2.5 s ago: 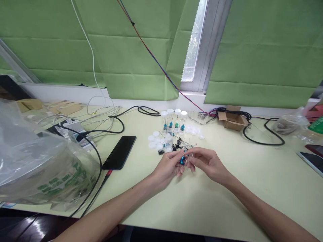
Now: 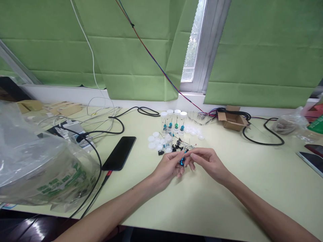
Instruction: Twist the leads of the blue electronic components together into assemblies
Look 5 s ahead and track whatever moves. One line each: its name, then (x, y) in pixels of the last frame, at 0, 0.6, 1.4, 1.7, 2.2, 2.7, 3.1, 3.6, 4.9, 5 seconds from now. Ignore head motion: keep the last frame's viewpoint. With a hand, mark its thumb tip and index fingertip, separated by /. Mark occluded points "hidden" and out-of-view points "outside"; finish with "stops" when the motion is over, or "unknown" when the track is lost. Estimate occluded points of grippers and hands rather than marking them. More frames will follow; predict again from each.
right hand: (192, 156)/(183, 156) (190, 159)/(184, 156) (190, 159)/(189, 162) (190, 157)/(192, 165) (191, 156)/(185, 155) (190, 159)/(187, 160) (190, 158)/(189, 163) (191, 156)/(190, 161) (190, 158)/(186, 159) (190, 160)/(186, 159)

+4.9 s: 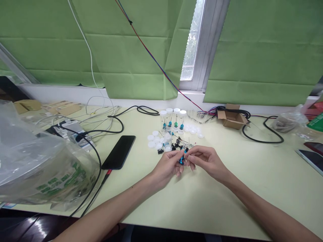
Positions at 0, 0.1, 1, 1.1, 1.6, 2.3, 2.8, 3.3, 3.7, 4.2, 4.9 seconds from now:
right hand: (189, 157)/(185, 158) (189, 158)/(185, 158) (188, 160)/(193, 166) (188, 159)/(193, 166) (190, 154)/(188, 161) (190, 157)/(186, 157) (188, 159)/(184, 159) (190, 159)/(192, 164) (189, 160)/(195, 167) (189, 159)/(197, 168) (189, 158)/(192, 164)

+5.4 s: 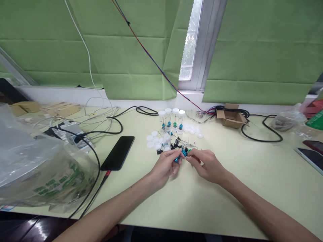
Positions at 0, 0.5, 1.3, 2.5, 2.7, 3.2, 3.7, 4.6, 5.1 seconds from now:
blue electronic component with wire leads: (177, 159) (177, 159) (179, 157) (178, 156) (177, 156) (177, 158) (179, 162) (182, 162) (183, 161)
left hand: (182, 148)/(183, 159) (182, 149)/(182, 157) (186, 151)/(188, 155) (181, 148)/(184, 152) (179, 147)/(183, 153) (181, 149)/(182, 154) (182, 150)/(178, 150) (186, 154)/(183, 151) (186, 154)/(187, 160)
right hand: (189, 157)/(191, 164) (189, 157)/(190, 162) (190, 146)/(192, 155) (191, 145)/(193, 153) (191, 147)/(192, 153) (192, 148)/(192, 152) (193, 151)/(192, 154) (194, 154)/(195, 158) (194, 150)/(194, 154)

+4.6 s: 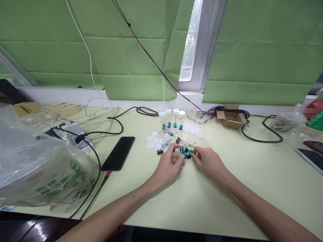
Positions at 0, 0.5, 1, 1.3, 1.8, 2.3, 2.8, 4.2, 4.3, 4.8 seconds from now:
left hand: (186, 155)/(183, 151) (186, 155)/(187, 161) (189, 159)/(190, 159) (189, 161)/(190, 161) (190, 166)/(192, 166) (188, 164)/(191, 165) (186, 159)/(188, 158) (189, 158)/(190, 162) stops
right hand: (194, 154)/(195, 158) (195, 151)/(195, 154) (195, 150)/(190, 147) (196, 150)/(190, 149) (194, 149)/(190, 150) (190, 150)/(185, 150) (187, 154)/(184, 152) (191, 150)/(186, 150) (191, 149)/(187, 149) (191, 149)/(185, 146)

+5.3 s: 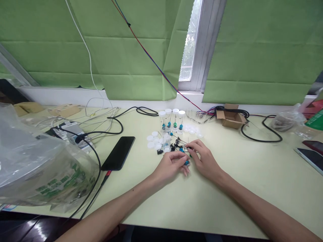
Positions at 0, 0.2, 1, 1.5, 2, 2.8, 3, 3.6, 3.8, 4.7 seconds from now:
blue electronic component with wire leads: (187, 163) (187, 162) (186, 160) (184, 158) (184, 157) (184, 155) (187, 153) (191, 147) (190, 146) (183, 151)
black electronic component with wire leads: (188, 149) (187, 149) (186, 151) (186, 153) (187, 155) (189, 155) (192, 154) (196, 149) (196, 148) (189, 149)
left hand: (192, 157)/(192, 162) (191, 157)/(191, 159) (188, 155)/(189, 156) (185, 151)/(187, 155) (185, 150)/(187, 155) (185, 149)/(189, 153) (186, 151)/(192, 150) (191, 159)/(192, 140) (189, 159)/(190, 139) (185, 152)/(185, 151)
right hand: (190, 149)/(185, 148) (189, 150)/(185, 150) (189, 151)/(183, 152) (190, 152)/(182, 152) (188, 155)/(180, 153) (191, 156)/(185, 151) (193, 156)/(188, 151) (197, 153)/(195, 146) (197, 151)/(194, 146) (190, 152)/(187, 149)

